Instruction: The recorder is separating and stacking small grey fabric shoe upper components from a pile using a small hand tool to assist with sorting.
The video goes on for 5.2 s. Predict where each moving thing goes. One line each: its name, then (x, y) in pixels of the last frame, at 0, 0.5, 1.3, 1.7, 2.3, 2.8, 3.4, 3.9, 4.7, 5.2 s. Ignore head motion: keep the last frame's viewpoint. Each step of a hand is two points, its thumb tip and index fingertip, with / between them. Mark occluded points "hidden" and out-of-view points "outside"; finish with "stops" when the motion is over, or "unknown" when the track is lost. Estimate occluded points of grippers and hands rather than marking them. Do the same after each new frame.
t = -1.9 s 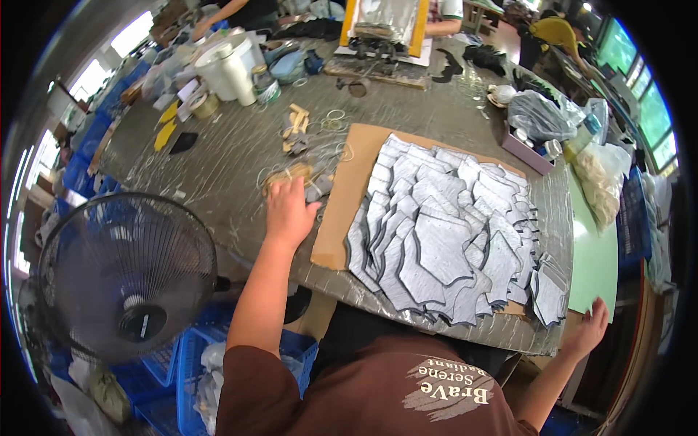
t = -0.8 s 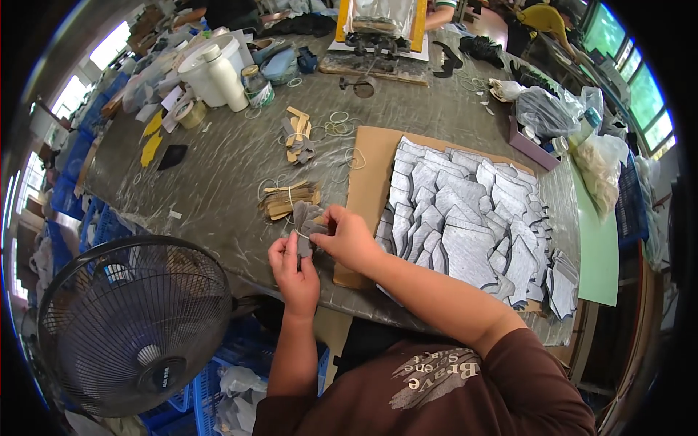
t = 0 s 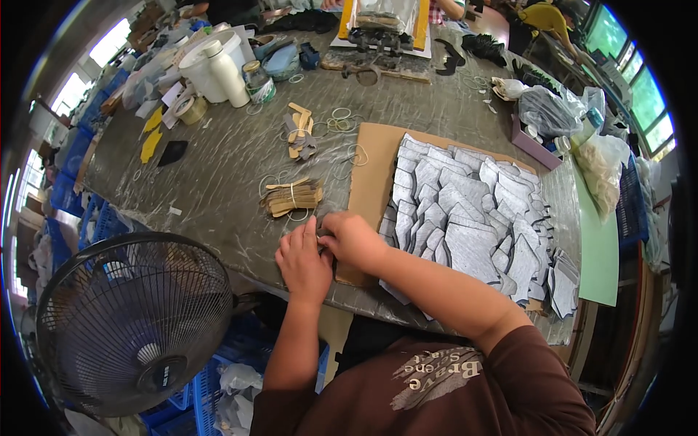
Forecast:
small stack of grey adhesive strips: hidden hidden (349, 241) (356, 272) (355, 272) (347, 274) (322, 269) (325, 264) (315, 274) (325, 267)
left hand: (322, 249)/(310, 220) (326, 248)/(307, 220) (306, 227)/(283, 207) (341, 270)/(343, 262) (327, 277)/(328, 266) (341, 281)/(334, 260) (321, 280)/(315, 255) (320, 274)/(315, 248) (289, 259)/(290, 257) (320, 277)/(318, 251)
right hand: (319, 242)/(324, 231) (331, 235)/(337, 229) (370, 239)/(374, 231) (357, 277)/(362, 265) (352, 269)/(353, 255) (349, 270)/(347, 259) (333, 278)/(327, 263) (333, 270)/(328, 255) (333, 274)/(330, 262) (334, 273)/(327, 251)

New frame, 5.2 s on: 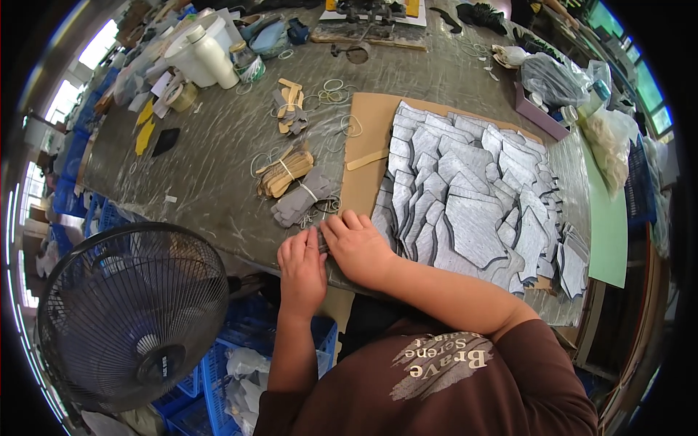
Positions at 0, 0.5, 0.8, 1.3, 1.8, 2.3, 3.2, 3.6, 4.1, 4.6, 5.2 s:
small stack of grey adhesive strips: (323, 244) (321, 244) (319, 242) (306, 241) (307, 245) (318, 241) (309, 263) (309, 273) (316, 270) stops
left hand: (318, 255)/(315, 228) (317, 255)/(312, 227) (316, 256)/(308, 227) (310, 258)/(303, 251) (304, 247)/(297, 236) (313, 250)/(303, 225) (294, 271)/(290, 243) (295, 273)/(299, 261) (302, 270)/(306, 264) (318, 282)/(312, 275) (313, 271)/(310, 263)
right hand: (332, 250)/(324, 227) (334, 248)/(322, 221) (332, 248)/(322, 220) (332, 245)/(327, 234) (330, 249)/(329, 238) (329, 247)/(320, 221) (324, 270)/(308, 247) (336, 276)/(313, 258) (334, 278)/(313, 271) (335, 277)/(315, 256) (333, 271)/(316, 251)

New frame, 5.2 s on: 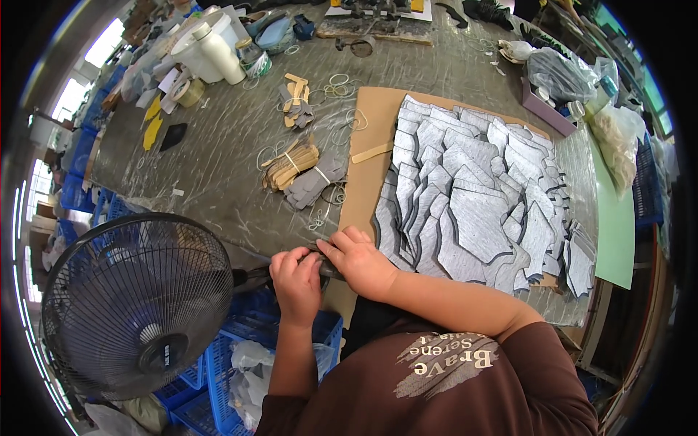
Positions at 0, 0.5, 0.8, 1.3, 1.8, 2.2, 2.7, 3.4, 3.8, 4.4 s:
small stack of grey adhesive strips: (325, 265) (328, 265) (326, 268) (324, 262) (338, 279) (341, 275) (318, 237) (464, 261) (458, 256) (452, 252)
tan-backed grey strip: (372, 153) (372, 153) (372, 153) (372, 153) (356, 165) hidden hidden hidden hidden hidden
grey fabric shoe piece: (538, 239) (538, 239) (538, 239) (538, 239) (538, 239) (538, 239) (538, 239) (516, 240) (529, 239) (564, 263)
left hand: (317, 264)/(314, 255) (320, 261)/(319, 237) (314, 266)/(313, 247) (310, 217)/(314, 204) (334, 172)/(338, 168) (337, 272)/(338, 263) (288, 262)/(283, 237) (473, 276)/(474, 254) (470, 270)/(468, 249) (467, 251)/(464, 239)
right hand: (337, 264)/(320, 243) (340, 264)/(327, 237) (343, 264)/(328, 237) (356, 268)/(338, 249) (360, 285)/(353, 275) (356, 280)/(347, 266) (340, 257)/(337, 239) (525, 224)/(536, 202) (545, 227)/(553, 217) (589, 258)/(606, 215)

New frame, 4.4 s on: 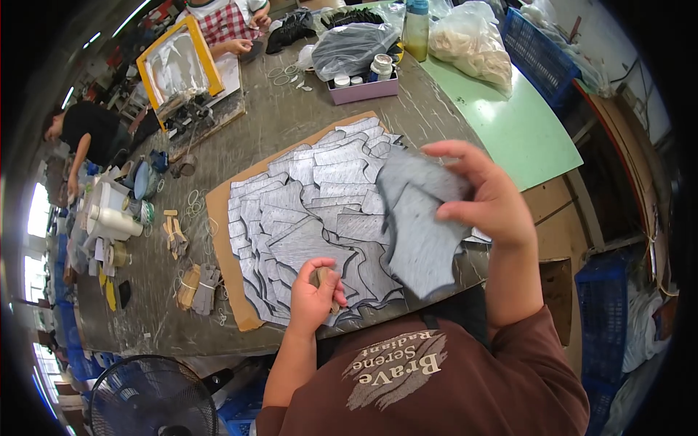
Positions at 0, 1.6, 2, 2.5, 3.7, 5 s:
small stack of grey adhesive strips: (326, 283) (354, 298) (334, 300) (305, 281) (322, 263) (362, 311)
grey fabric shoe piece: (422, 234) (477, 211) (477, 211) (477, 211) (477, 211) hidden
grey fabric shoe piece: (311, 251) (311, 251) (311, 251) (311, 251) (368, 283) (471, 216)
grey adhesive strip: hidden hidden (373, 296) (359, 272) (364, 264) (467, 192)
left hand: (338, 275)/(334, 266) (362, 309)/(358, 275) (344, 291)/(345, 273) (332, 283)/(324, 277) (339, 266)/(335, 266) (358, 299)/(369, 275)
right hand: (436, 216)/(426, 156) (368, 296)/(368, 292) (375, 280)/(373, 286) (413, 263)/(419, 260) (383, 296)/(379, 281) (485, 197)/(491, 182)

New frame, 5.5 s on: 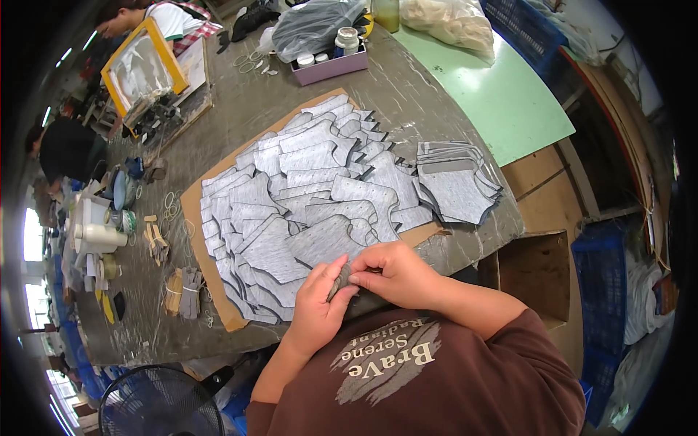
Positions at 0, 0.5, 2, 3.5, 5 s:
small stack of grey adhesive strips: (338, 283) (326, 299) (275, 248) (336, 307) (333, 276)
grey fabric shoe piece: (325, 244) (325, 244) (325, 254) (451, 194) (403, 79)
stack of grey fabric shoe pieces: (456, 183) (456, 183) (456, 183) (455, 179) (403, 78)
grey adhesive strip: hidden (348, 292) (321, 232) (443, 171) hidden
left hand: (352, 290)/(344, 259) (332, 284)/(340, 267) (293, 242)/(291, 243) (345, 303)/(351, 270) (347, 285)/(339, 258)
right hand: (353, 280)/(354, 276) (352, 277)/(353, 284) (348, 261)/(343, 249) (454, 232)/(444, 196) (348, 270)/(349, 270)

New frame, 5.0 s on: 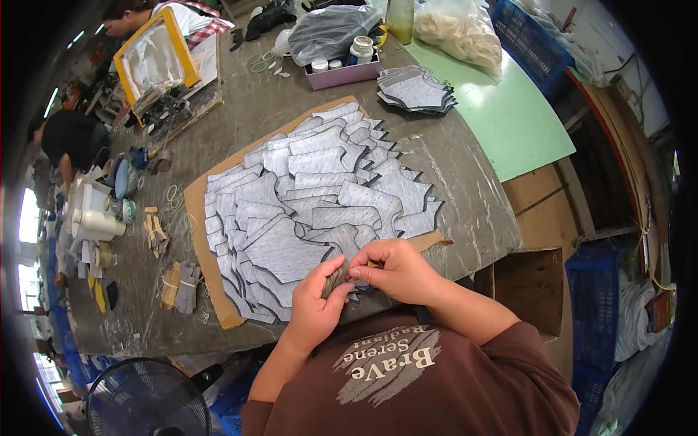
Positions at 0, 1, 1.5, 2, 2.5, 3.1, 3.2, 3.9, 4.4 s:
small stack of grey adhesive strips: (335, 279) (325, 288) (298, 286) (284, 285) (263, 284) (263, 272) (264, 272) (263, 291) (270, 296)
grey fabric shoe piece: (286, 250) (286, 250) (286, 250) (302, 259) (308, 277) (305, 273) (305, 273) (309, 274) (371, 245)
grey adhesive strip: hidden hidden (342, 290) (320, 274) (302, 261) (301, 251) (301, 251) (300, 259) (365, 218)
left hand: (348, 289)/(342, 262) (338, 294)/(330, 269) (314, 280)/(309, 264) (290, 270)/(291, 272) (275, 273)/(274, 272) (277, 264)/(277, 264) (278, 264)/(277, 264) (279, 280)/(275, 279) (264, 275)/(267, 265)
right hand: (351, 274)/(352, 274) (336, 280)/(337, 283) (344, 268)/(345, 273) (363, 238)/(378, 234) (326, 277)/(321, 264) (327, 275)/(321, 264) (329, 274)/(323, 264) (327, 267)/(323, 242) (399, 217)/(398, 213)

